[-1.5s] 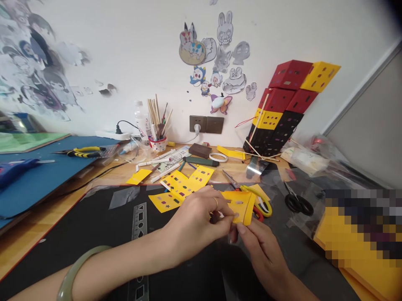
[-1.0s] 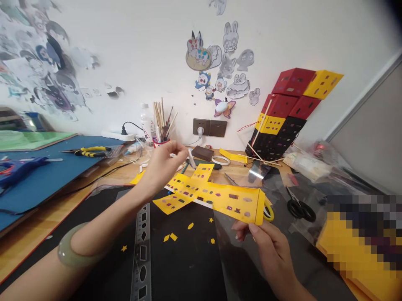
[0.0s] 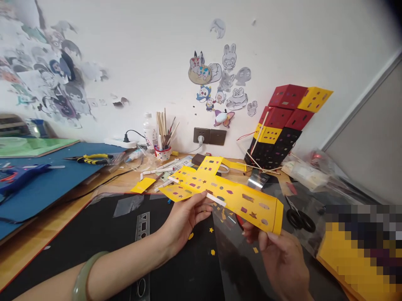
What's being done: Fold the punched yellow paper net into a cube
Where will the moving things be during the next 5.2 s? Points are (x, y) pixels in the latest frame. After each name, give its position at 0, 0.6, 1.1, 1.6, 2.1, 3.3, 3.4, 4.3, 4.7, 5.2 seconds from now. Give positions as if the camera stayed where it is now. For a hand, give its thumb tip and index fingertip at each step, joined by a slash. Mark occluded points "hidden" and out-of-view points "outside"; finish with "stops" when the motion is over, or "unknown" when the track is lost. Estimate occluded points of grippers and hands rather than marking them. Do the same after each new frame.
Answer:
punched yellow paper net: (217, 188) (219, 188) (219, 191) (218, 201) (223, 204) (230, 213) (230, 213) (228, 212) stops
white tape backing strip: (216, 200) (230, 214) (232, 214) (228, 217) (235, 228) hidden hidden hidden hidden hidden
white tape backing strip: hidden (174, 177) (170, 185) (171, 204) (174, 213) hidden hidden hidden hidden hidden
left hand: (207, 193)/(208, 192) (219, 204)/(217, 203) (223, 208)/(219, 205) (254, 276)/(265, 270) (238, 239)/(242, 231) (239, 237)/(241, 239) (238, 236)/(240, 239) (237, 238)/(239, 239) (236, 239)/(239, 242) (233, 232)/(235, 239)
right hand: (267, 230)/(263, 252) (244, 226)/(241, 230) (248, 222)/(246, 223) (246, 222)/(244, 229) (242, 230)/(241, 240) (238, 239)/(235, 230) (237, 239)/(235, 230) (236, 238)/(233, 226) stops

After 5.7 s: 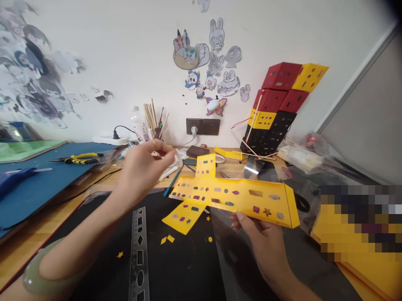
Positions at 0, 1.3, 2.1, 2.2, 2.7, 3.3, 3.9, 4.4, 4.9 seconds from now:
punched yellow paper net: (215, 193) (183, 235) (173, 190) (210, 241) (205, 172) (209, 175) (212, 178) (212, 180) (215, 183)
white tape backing strip: (178, 159) (126, 200) stops
left hand: (174, 155)/(173, 161) (195, 213)/(203, 228) (215, 214)/(215, 223) (219, 211)/(221, 218) (223, 205)/(226, 210) (222, 207)/(226, 213) stops

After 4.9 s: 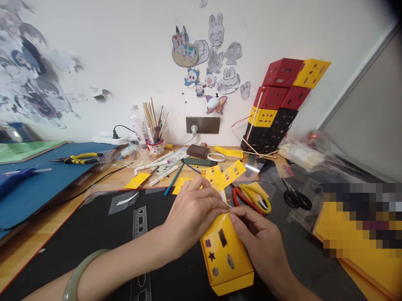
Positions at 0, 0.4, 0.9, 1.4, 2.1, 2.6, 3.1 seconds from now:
punched yellow paper net: (215, 181) (217, 183) (215, 182) (205, 191) (209, 183) (209, 188) hidden
white tape backing strip: (224, 196) (225, 199) (206, 178) (191, 160) hidden hidden hidden
left hand: (226, 207)/(230, 211) (228, 209)/(231, 211) (225, 205)/(227, 208) (182, 156)/(185, 160) (167, 154)/(166, 154) (172, 153)/(175, 148) unknown
right hand: (230, 216)/(225, 218) (229, 215)/(224, 217) (228, 215)/(222, 215) (229, 211)/(227, 214) (234, 207)/(231, 205) (247, 198)/(245, 201) (224, 210)/(221, 202)

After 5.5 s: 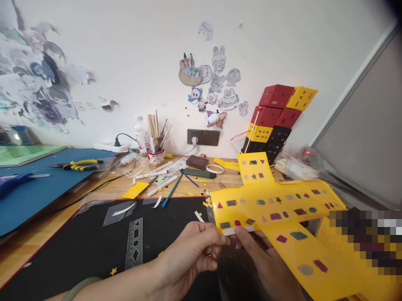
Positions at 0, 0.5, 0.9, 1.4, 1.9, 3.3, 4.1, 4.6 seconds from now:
punched yellow paper net: (271, 205) (270, 205) (270, 199) (261, 194) (248, 195) (221, 201) stops
white tape backing strip: (237, 230) (242, 223) (238, 234) (238, 230) (238, 225) hidden (230, 238) (232, 237)
left hand: (229, 242)/(220, 247) (224, 234)/(229, 232) (239, 238)/(243, 240) (237, 239)/(245, 228) (238, 243)/(236, 244) (233, 245)/(234, 255) (232, 245)/(233, 259) (233, 243)/(232, 255)

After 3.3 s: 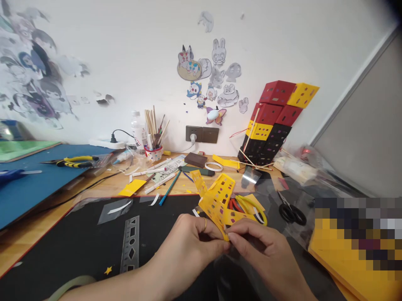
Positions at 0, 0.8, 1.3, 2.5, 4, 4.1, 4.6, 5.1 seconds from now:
punched yellow paper net: (220, 199) (217, 200) (218, 199) (226, 192) (193, 179) (194, 184) (196, 192) (206, 192)
left hand: (232, 244)/(232, 255) (231, 245)/(231, 259) (232, 242)/(230, 255) (238, 246)/(242, 249) (218, 210)/(213, 220) (218, 209)/(211, 225) (214, 231)/(236, 224) (221, 231)/(235, 226)
right hand: (230, 234)/(225, 240) (231, 234)/(228, 243) (235, 236)/(231, 241) (234, 223)/(226, 225) (227, 225)/(222, 236) (231, 221)/(223, 233) (230, 224)/(226, 241) (229, 230)/(222, 251)

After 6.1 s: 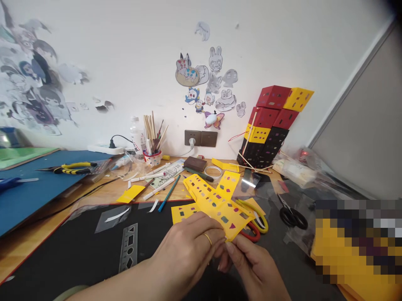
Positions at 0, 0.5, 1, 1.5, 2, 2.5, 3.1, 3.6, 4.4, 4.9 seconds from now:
punched yellow paper net: (211, 201) (214, 200) (212, 198) (206, 195) (205, 197) (205, 197) (210, 191) (234, 219) (224, 221) (235, 233)
white tape backing strip: hidden hidden (210, 219) (220, 230) hidden hidden hidden hidden hidden hidden
left hand: (222, 241)/(230, 241) (224, 244)/(227, 248) (226, 247)/(229, 243) (217, 224)/(223, 227) (227, 244)/(229, 237) (224, 243)/(225, 235) (143, 161)/(139, 168) (192, 188)/(203, 197) (205, 202)/(209, 195) (256, 166)/(244, 167)
right hand: (225, 244)/(223, 266) (223, 243)/(221, 267) (222, 243)/(220, 264) (224, 237)/(216, 253) (222, 240)/(221, 260) (222, 239)/(221, 258) (241, 226)/(232, 218) (282, 198)/(269, 200) (255, 202)/(249, 197) (263, 204)/(250, 195)

